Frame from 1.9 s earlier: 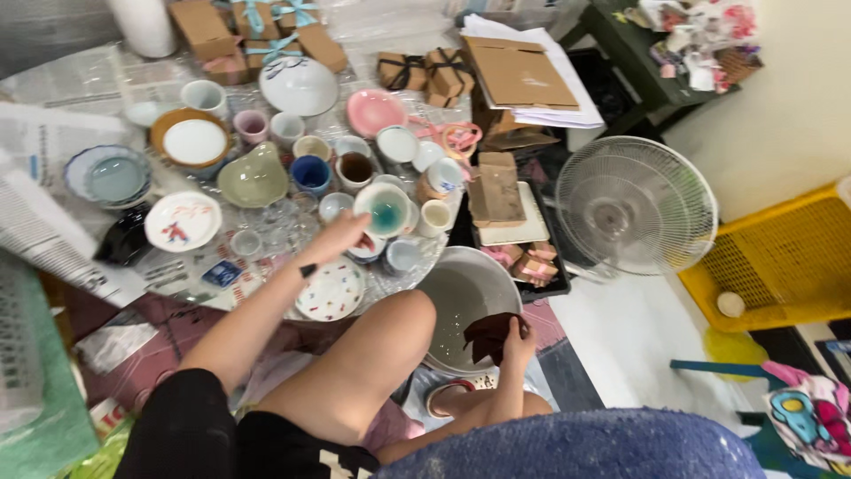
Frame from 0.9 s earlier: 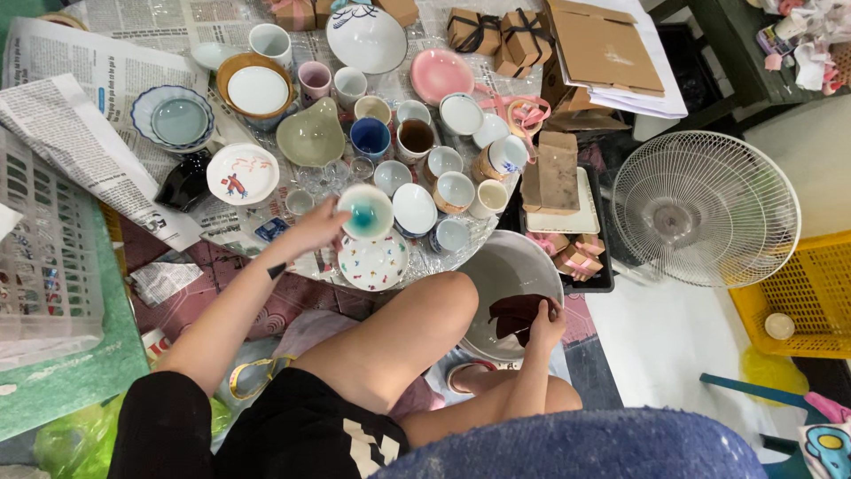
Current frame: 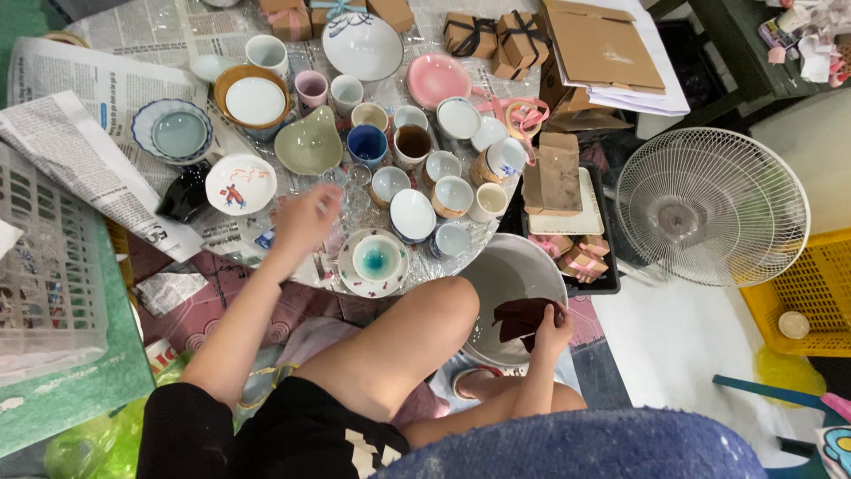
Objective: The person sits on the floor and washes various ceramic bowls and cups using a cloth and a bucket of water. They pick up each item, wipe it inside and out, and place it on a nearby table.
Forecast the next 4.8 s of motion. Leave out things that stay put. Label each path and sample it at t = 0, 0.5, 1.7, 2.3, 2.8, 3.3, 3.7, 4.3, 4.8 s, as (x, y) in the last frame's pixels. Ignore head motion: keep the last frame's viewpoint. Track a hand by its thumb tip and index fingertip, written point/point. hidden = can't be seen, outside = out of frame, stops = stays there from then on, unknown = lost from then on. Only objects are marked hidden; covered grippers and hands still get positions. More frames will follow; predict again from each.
pale green spouted bowl: (308, 145) (308, 145) (317, 126) (467, 161) (527, 309) (512, 309) (480, 315) (482, 316) (476, 320)
dark maroon cloth: (520, 321) (522, 319) (520, 319) (521, 311) (490, 326) (519, 306) (532, 313) (555, 326) (557, 321)
left hand: (339, 201)/(337, 197) (276, 151)/(273, 150) (293, 112)/(275, 107) (427, 150)/(429, 123) (521, 290)/(528, 277) (496, 298)/(495, 299) (482, 286)/(480, 285) (465, 299)/(462, 300) (468, 313)/(465, 312)
right hand: (551, 302)/(557, 298) (549, 303)/(556, 299) (544, 302)/(552, 299) (555, 304)/(558, 304) (530, 310)/(530, 310) (513, 316)/(514, 298) (535, 318)/(546, 302) (558, 328)/(572, 314) (559, 324)/(573, 310)

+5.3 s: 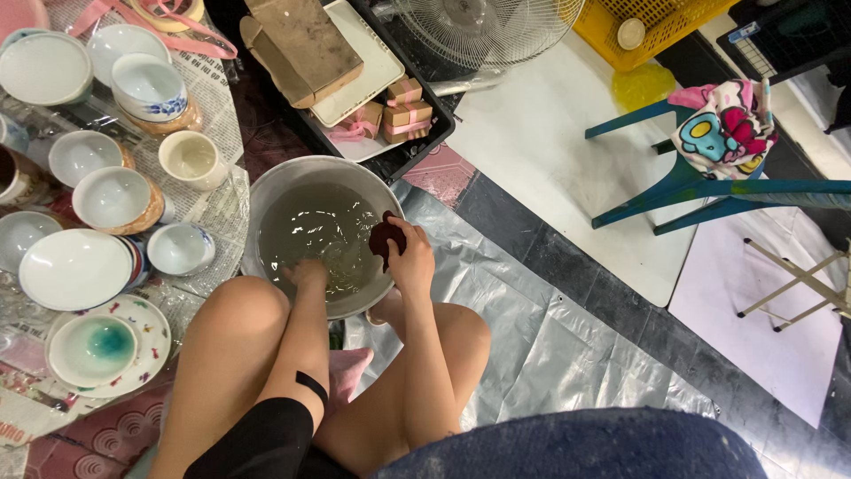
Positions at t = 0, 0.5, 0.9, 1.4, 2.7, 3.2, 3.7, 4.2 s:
pale green spouted bowl: (338, 270) (340, 275) (335, 267) (354, 225) (332, 208) (340, 202) (353, 208) (355, 224)
dark maroon cloth: (386, 239) (382, 237) (382, 233) (388, 226) (347, 221) (357, 215) (368, 231) (380, 237)
left hand: (316, 261)/(312, 256) (329, 266)/(327, 263) (338, 236)/(335, 235) (335, 223)/(325, 228) (318, 224)/(323, 195) (315, 224)/(321, 184) (323, 219)/(333, 185) (331, 245)/(343, 197)
right hand: (389, 239)/(392, 217) (383, 242)/(385, 217) (391, 233)/(395, 212) (386, 226)/(401, 205) (335, 234)/(339, 210) (330, 228)/(333, 211) (352, 219)/(394, 207) (376, 218)/(397, 208)

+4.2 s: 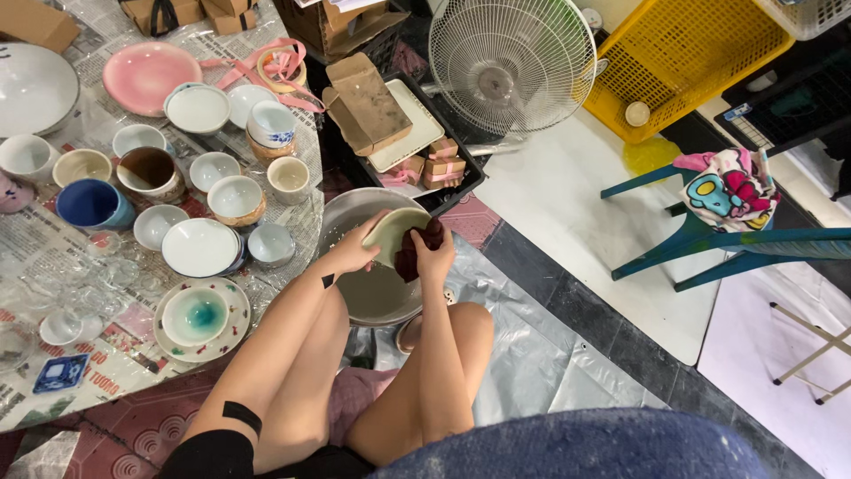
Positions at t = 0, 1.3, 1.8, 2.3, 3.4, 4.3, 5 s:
dark maroon cloth: (416, 249) (407, 248) (410, 250) (415, 252) (410, 270) (424, 251) (403, 263)
left hand: (375, 251)/(388, 211) (362, 222)/(380, 198) (368, 209)/(363, 212) (394, 229)/(397, 241) (390, 217)/(380, 213) (368, 216)/(390, 219) (402, 255)/(375, 195)
right hand: (414, 232)/(431, 224) (410, 241)/(420, 221) (430, 230)/(431, 229) (432, 229)/(415, 222) (418, 236)/(424, 230) (435, 233)/(444, 224) (412, 242)/(411, 230)

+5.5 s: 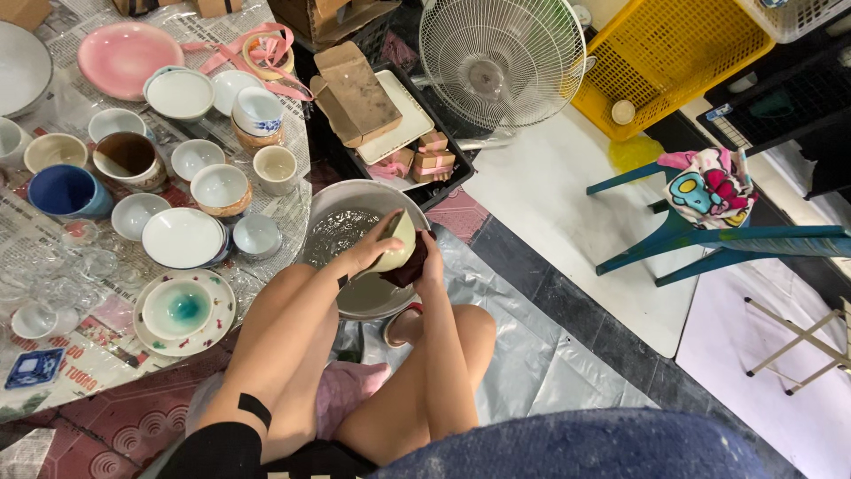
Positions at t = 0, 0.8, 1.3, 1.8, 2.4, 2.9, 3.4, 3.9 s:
pale green spouted bowl: (394, 241) (395, 232) (405, 240) (374, 226) (380, 215) (390, 210) (392, 223) (400, 219)
dark maroon cloth: (408, 263) (416, 256) (427, 246) (387, 248) (384, 264) (399, 263) (400, 232) (396, 242)
left hand: (400, 245)/(402, 211) (410, 258)/(385, 203) (410, 265)/(406, 212) (377, 205)/(361, 202) (380, 198)/(356, 193) (371, 211)/(369, 212) (381, 232)/(375, 228) (384, 227)/(380, 211)
right hand: (426, 233)/(414, 227) (428, 228)/(421, 228) (439, 222)/(424, 213) (391, 228)/(389, 218) (392, 235)/(396, 222) (422, 230)/(423, 229) (390, 236)/(412, 214) (389, 237)/(396, 220)

